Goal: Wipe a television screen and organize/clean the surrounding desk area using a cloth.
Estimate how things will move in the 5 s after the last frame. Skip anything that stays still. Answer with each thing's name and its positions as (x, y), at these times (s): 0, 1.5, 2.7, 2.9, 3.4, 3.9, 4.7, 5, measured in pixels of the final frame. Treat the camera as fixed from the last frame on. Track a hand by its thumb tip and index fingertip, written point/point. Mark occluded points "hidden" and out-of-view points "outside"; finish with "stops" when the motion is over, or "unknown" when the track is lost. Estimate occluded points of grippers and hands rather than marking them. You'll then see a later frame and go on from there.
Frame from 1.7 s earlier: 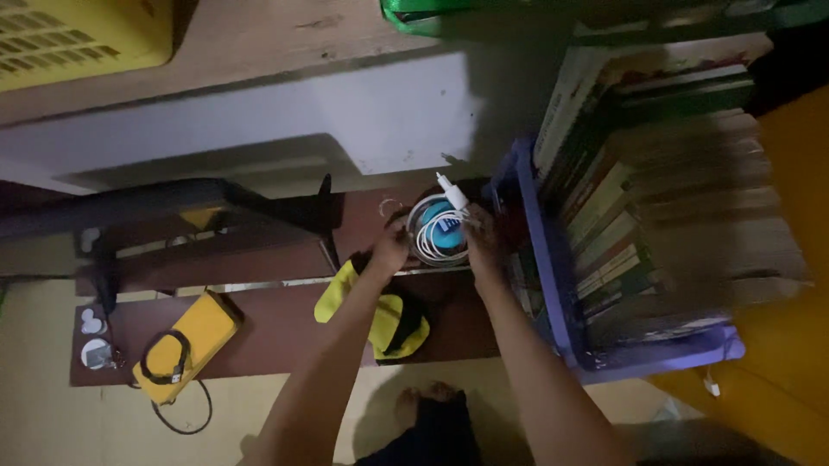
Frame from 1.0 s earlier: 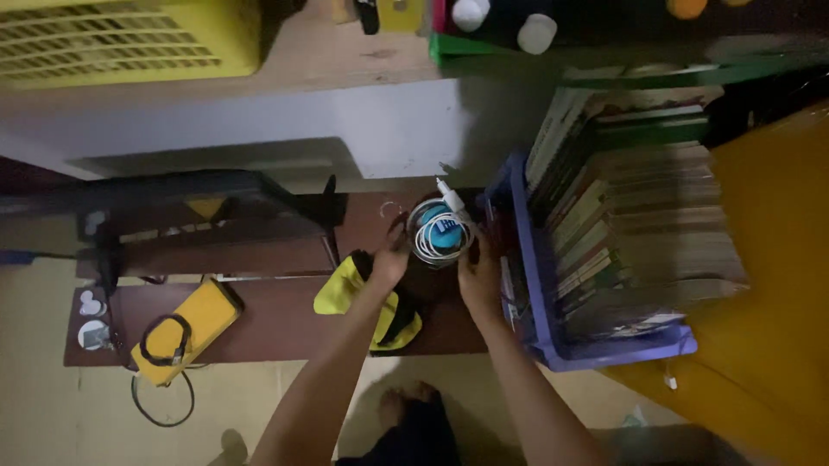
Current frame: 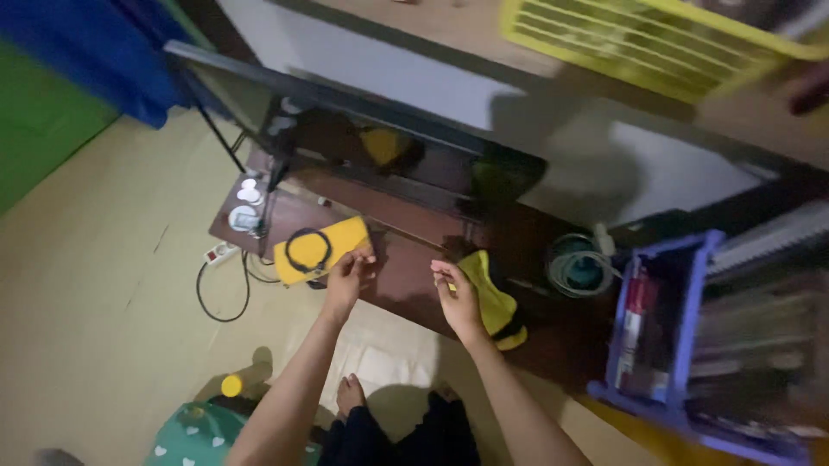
coiled black cable: (308, 251) (303, 251) (508, 301) (514, 293) (556, 272) (577, 257) stops
left hand: (359, 255)/(368, 250) (279, 255)/(278, 251) (477, 293)/(481, 284) (477, 267)/(488, 272) (535, 253)/(541, 247) (542, 249)/(555, 238) (524, 255)/(524, 253) (495, 250)/(500, 247)
right hand: (438, 275)/(435, 262) (324, 259)/(331, 242) (517, 330)/(536, 306) (522, 326)/(537, 311) (567, 300)/(583, 289) (594, 280)/(603, 272) (587, 302)/(602, 296) (555, 300)/(566, 288)

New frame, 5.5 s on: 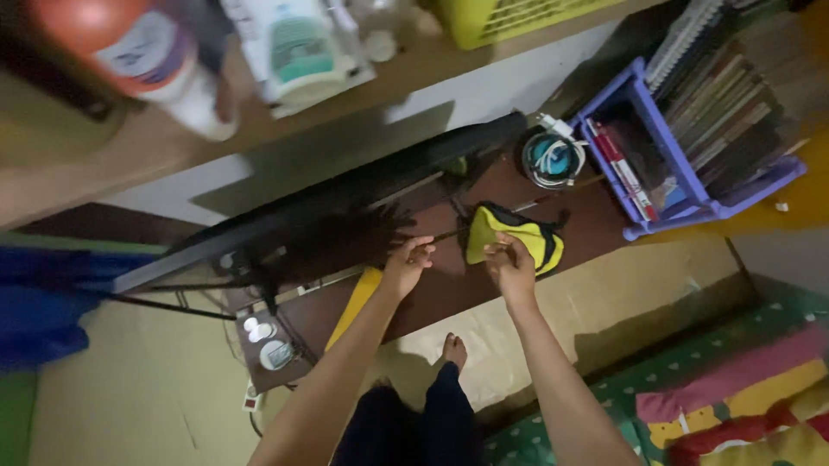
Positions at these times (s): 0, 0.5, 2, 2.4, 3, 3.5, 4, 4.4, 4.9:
yellow zip pouch: (356, 304) (356, 304) (384, 336) (410, 352) (470, 375) (644, 404) outside outside outside
left hand: (424, 254)/(429, 239) (370, 278)/(375, 267) (385, 345)/(370, 343) (403, 356)/(390, 342) (448, 390)/(447, 363) (590, 413)/(568, 353) outside outside outside
right hand: (498, 251)/(497, 234) (446, 274)/(442, 260) (400, 344)/(407, 328) (430, 359)/(434, 343) (505, 379)/(515, 338) (700, 410)/(684, 352) outside outside unknown

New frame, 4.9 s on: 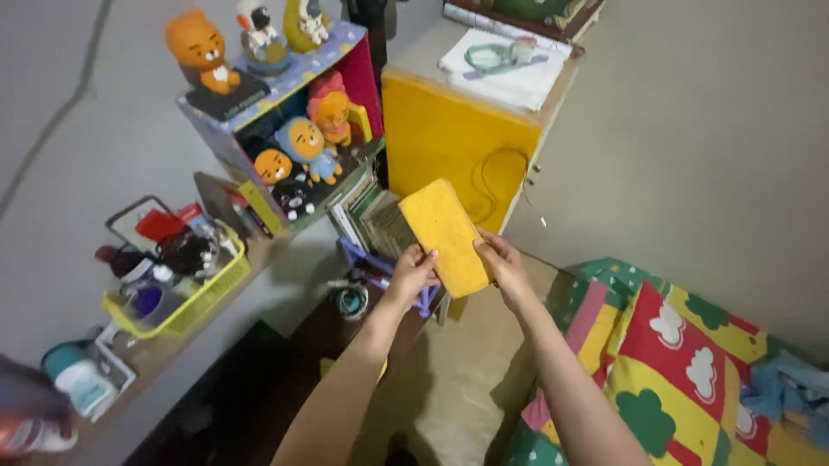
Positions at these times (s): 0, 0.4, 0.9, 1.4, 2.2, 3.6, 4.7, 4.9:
yellow zip pouch: (446, 238) (461, 145) (529, 48) (536, 32) (540, 36) (548, 38) stops
charger with mint green coiled cable: (499, 56) (499, 56) (499, 56) (499, 56) (499, 56) (522, 50) (419, 156) (410, 178)
left hand: (435, 252)/(436, 249) (451, 161)/(450, 160) (498, 51)/(494, 51) (496, 27)/(485, 22) (517, 41)/(502, 32) (514, 22)/(520, 22) (394, 137)/(401, 145) (383, 161)/(387, 166)
right hand: (478, 244)/(476, 234) (494, 154)/(501, 145) (574, 36)/(590, 21) (585, 5)/(596, 7) (588, 30)/(600, 20) (568, 18)/(551, 21) (426, 164)/(430, 146) (414, 190)/(415, 162)

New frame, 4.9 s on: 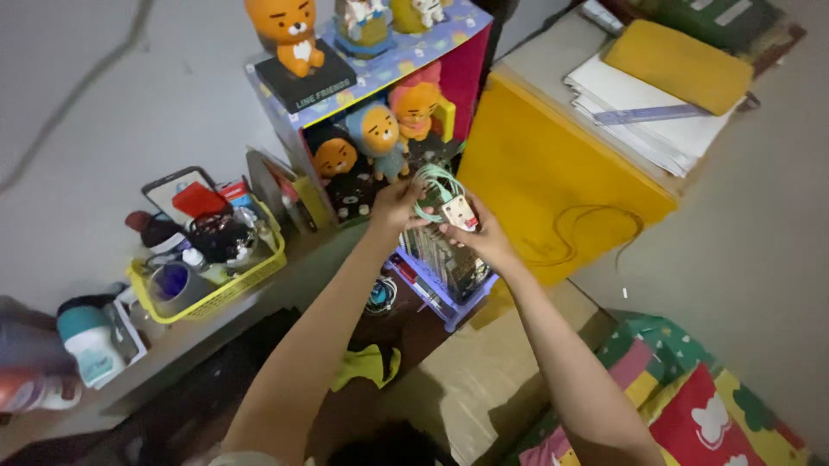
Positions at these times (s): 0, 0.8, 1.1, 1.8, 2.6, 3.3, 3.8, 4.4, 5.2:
yellow cloth with black trim: (367, 366) (367, 366) (367, 366) (367, 366) (367, 366) (358, 355) (362, 372) (380, 342) (367, 341)
charger with mint green coiled cable: (446, 201) (385, 282) (371, 286) (358, 294) (356, 287) stops
left hand: (419, 180)/(423, 181) (365, 289)/(364, 279) (358, 295)/(356, 287) (350, 309)/(346, 303) (352, 320)/(340, 303) (349, 375)/(344, 349) (351, 375)/(352, 360) (370, 349)/(369, 330) (363, 354)/(367, 332)
right hand: (446, 228)/(456, 189) (393, 298)/(396, 276) (377, 301)/(384, 283) (364, 308)/(372, 289) (367, 310)/(372, 286) (355, 371)/(357, 341) (365, 387)/(368, 361) (391, 353)/(394, 332) (376, 353)/(371, 333)

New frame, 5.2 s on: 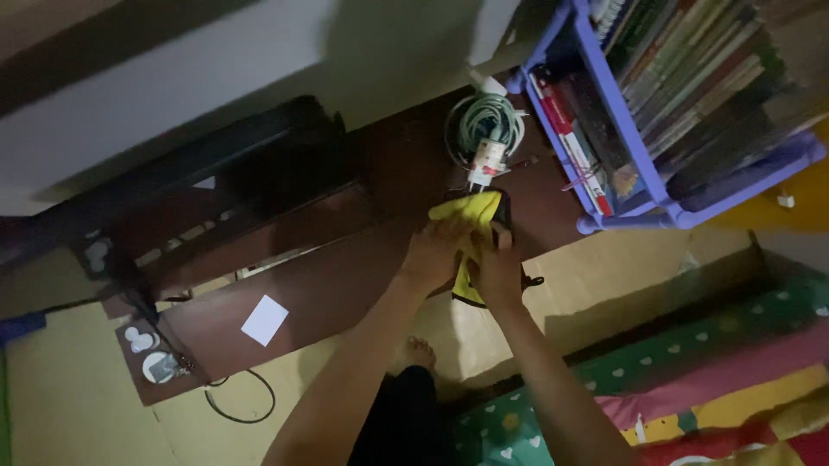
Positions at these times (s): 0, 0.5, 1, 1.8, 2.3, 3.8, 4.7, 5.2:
yellow cloth with black trim: (473, 241) (425, 266) (366, 286) (311, 294) stops
small white paper: (264, 320) (264, 320) (264, 320) (249, 321) (237, 324) (270, 337) (260, 326) (260, 326)
left hand: (450, 255)/(466, 224) (403, 295)/(410, 254) (351, 318)/(350, 280) (262, 335)/(232, 319) (252, 335)/(233, 325) (268, 354)/(265, 350) (297, 335)/(293, 330) (273, 386)/(263, 373)
right hand: (472, 261)/(476, 227) (432, 291)/(421, 257) (377, 313)/(358, 275) (269, 322)/(261, 300) (258, 320)/(268, 291) (283, 320)/(287, 317) (289, 310)/(284, 301) (288, 356)/(285, 348)

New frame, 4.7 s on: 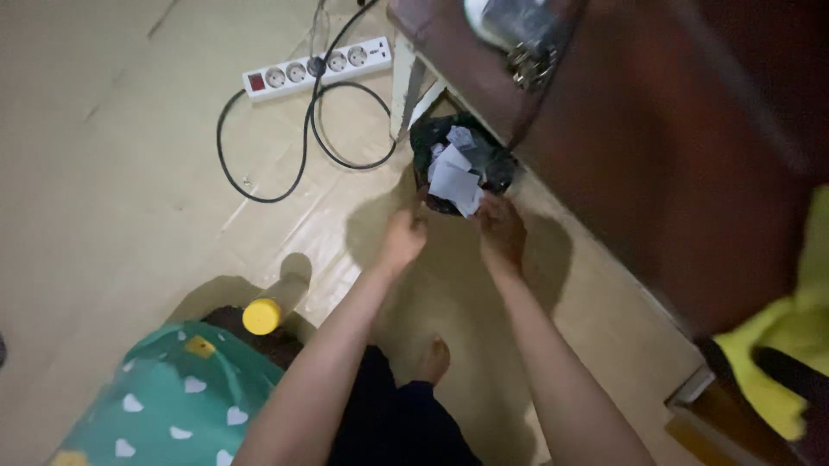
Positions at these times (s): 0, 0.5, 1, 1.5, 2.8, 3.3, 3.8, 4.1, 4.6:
yellow cloth with black trim: (784, 343) (784, 343) (784, 343) (799, 368) (677, 224) (591, 114) (576, 234) (552, 367) hidden
left hand: (419, 224)/(418, 213) (423, 269)/(429, 237) (483, 376)/(512, 326) outside/(795, 419) outside outside (390, 26)/outside (348, 89)/outside unknown
right hand: (483, 210)/(487, 194) (481, 269)/(480, 252) (607, 413)/(598, 360) outside (751, 224)/outside (681, 111)/outside (719, 319)/(633, 123) outside/(746, 229) unknown

